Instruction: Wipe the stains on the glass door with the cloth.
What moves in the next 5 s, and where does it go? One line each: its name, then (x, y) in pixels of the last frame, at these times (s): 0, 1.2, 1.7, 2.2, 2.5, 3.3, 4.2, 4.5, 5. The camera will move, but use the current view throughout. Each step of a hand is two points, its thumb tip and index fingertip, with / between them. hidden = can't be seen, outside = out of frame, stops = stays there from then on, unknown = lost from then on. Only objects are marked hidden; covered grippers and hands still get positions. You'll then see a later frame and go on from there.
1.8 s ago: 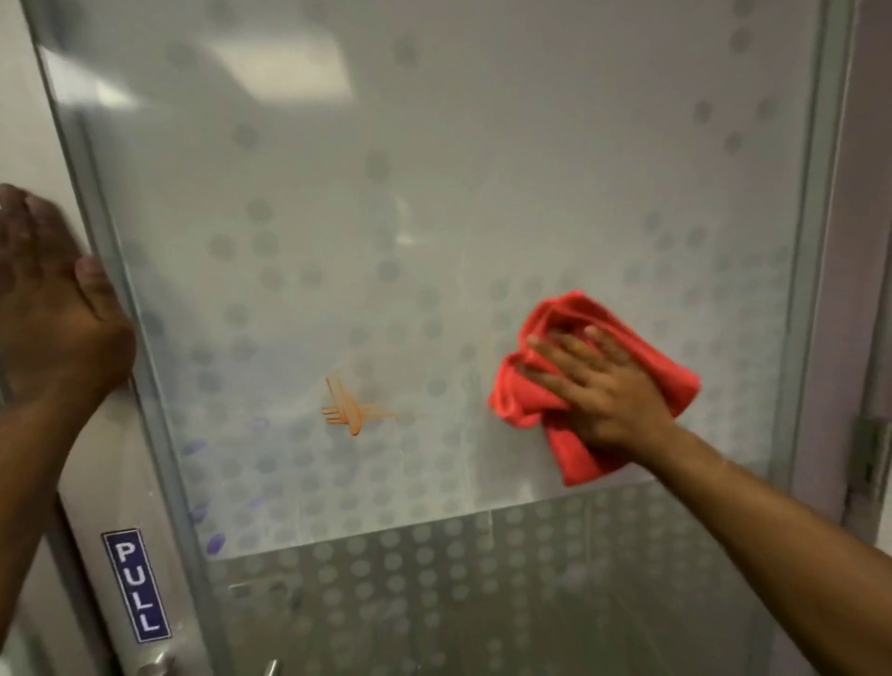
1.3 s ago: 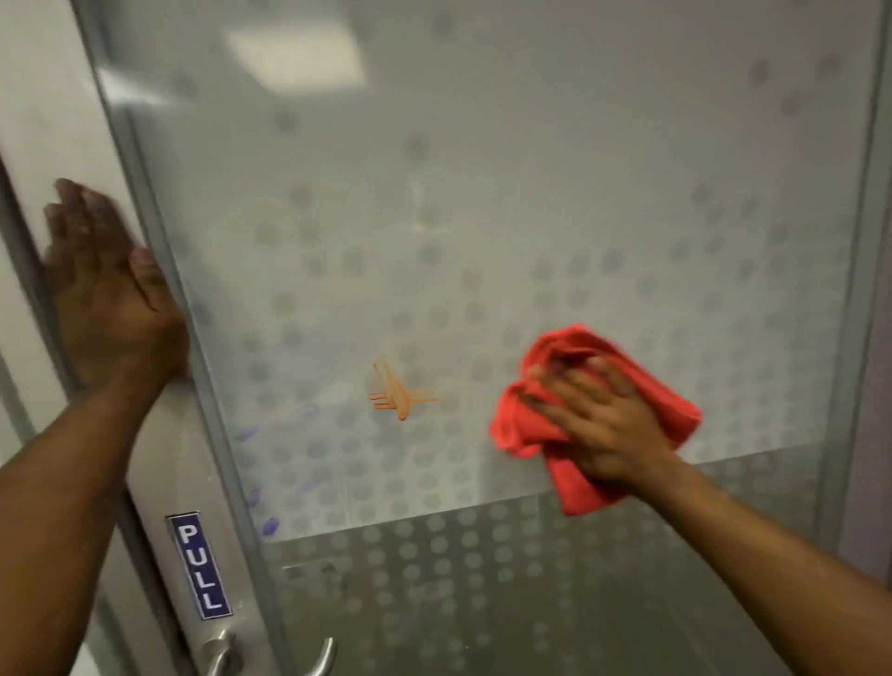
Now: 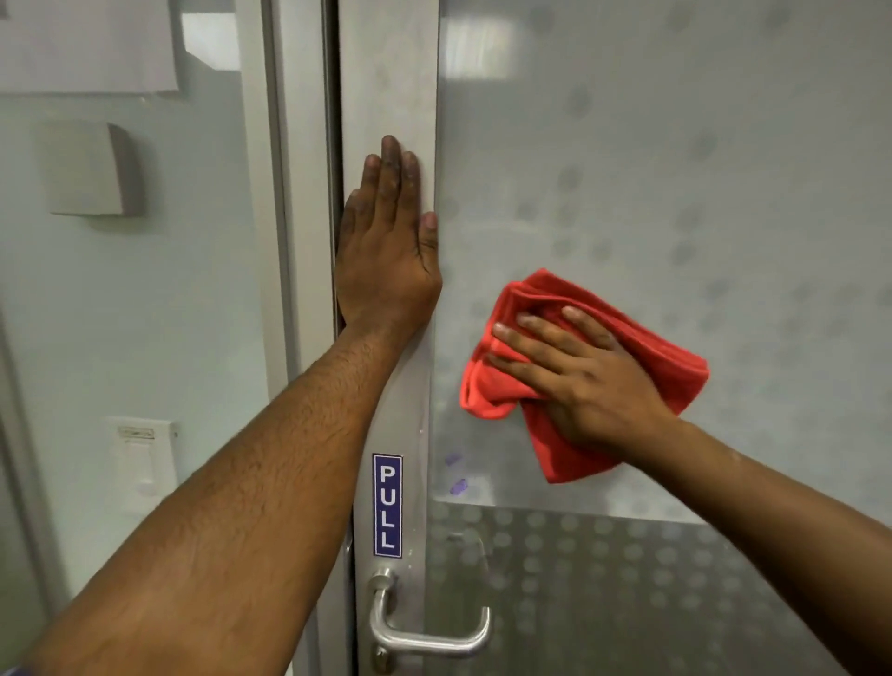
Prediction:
red cloth: (574, 371) (526, 494) (525, 480) (836, 361) (626, 505) (796, 449) (874, 605) outside outside
left hand: (418, 213)/(395, 155) (419, 208)/(393, 150) (427, 213)/(403, 153) (422, 212)/(390, 155) (425, 212)/(390, 159) (713, 283)/(695, 210) (748, 282)/(729, 204) stops
right hand: (531, 386)/(488, 350) (492, 528)/(452, 507) (492, 488)/(452, 465) (753, 355)/(751, 298) (594, 510)/(558, 474) (735, 462)/(728, 401) (841, 608)/(802, 557) outside outside

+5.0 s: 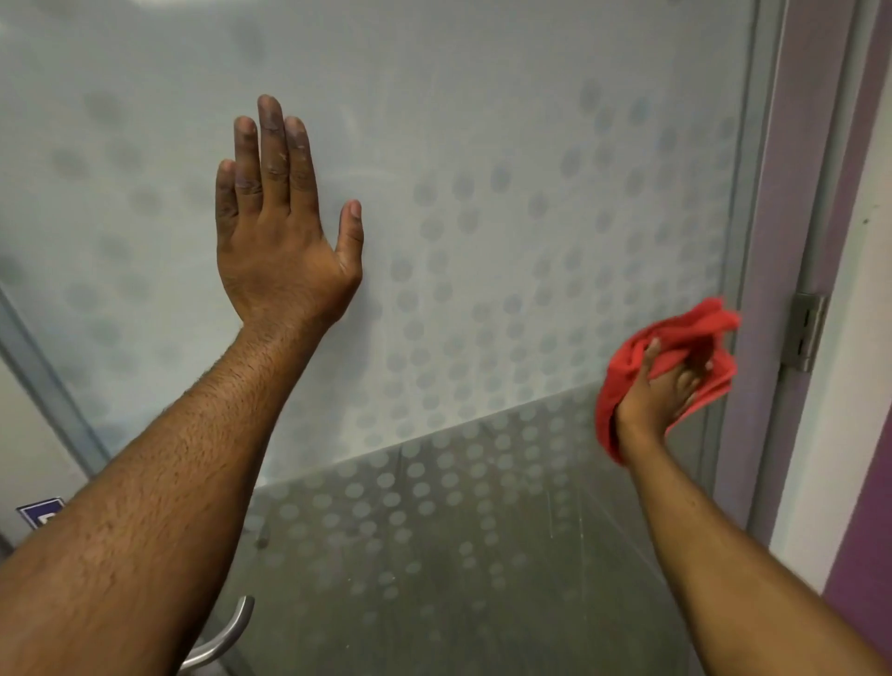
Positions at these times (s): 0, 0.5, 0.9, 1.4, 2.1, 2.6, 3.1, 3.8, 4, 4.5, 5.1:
red cloth: (665, 371) (478, 465) (336, 505) (466, 448) (499, 142) (446, 161) (459, 173) (417, 277) (416, 365) (417, 475) outside
left hand: (344, 199)/(278, 116) (336, 201)/(269, 119) (340, 198)/(277, 116) (344, 200)/(280, 117) (341, 201)/(274, 117) (337, 153)/(315, 130) (405, 165)/(391, 176) (311, 252)/(287, 271) (293, 318)/(268, 324) (320, 482)/(319, 462) outside
right hand: (635, 350)/(689, 355) (442, 488)/(423, 431) (285, 531)/(260, 515) (458, 459)/(410, 443) (447, 119)/(465, 42) (388, 132)/(434, 95) (502, 133)/(563, 87) (471, 209)/(534, 202) (462, 290)/(478, 264) (497, 462)/(495, 440) outside

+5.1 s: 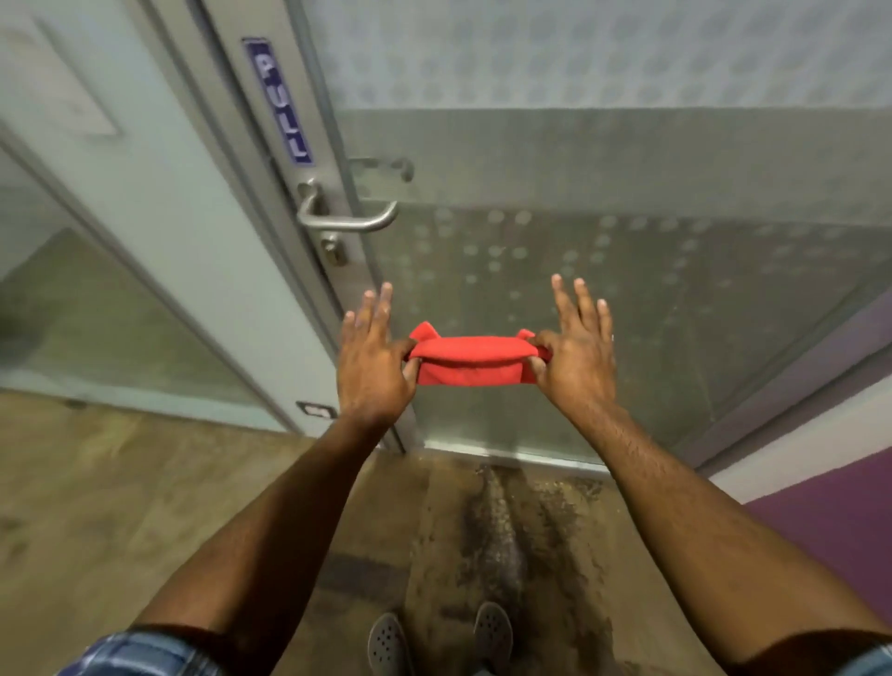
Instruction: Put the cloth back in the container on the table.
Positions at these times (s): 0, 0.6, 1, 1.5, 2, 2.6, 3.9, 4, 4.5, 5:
red cloth: (475, 358) (184, 661) outside outside hidden hidden hidden hidden hidden hidden
left hand: (414, 370)/(412, 360) outside outside unknown
right hand: (530, 365)/(533, 351) (240, 611)/(229, 596) outside outside unknown

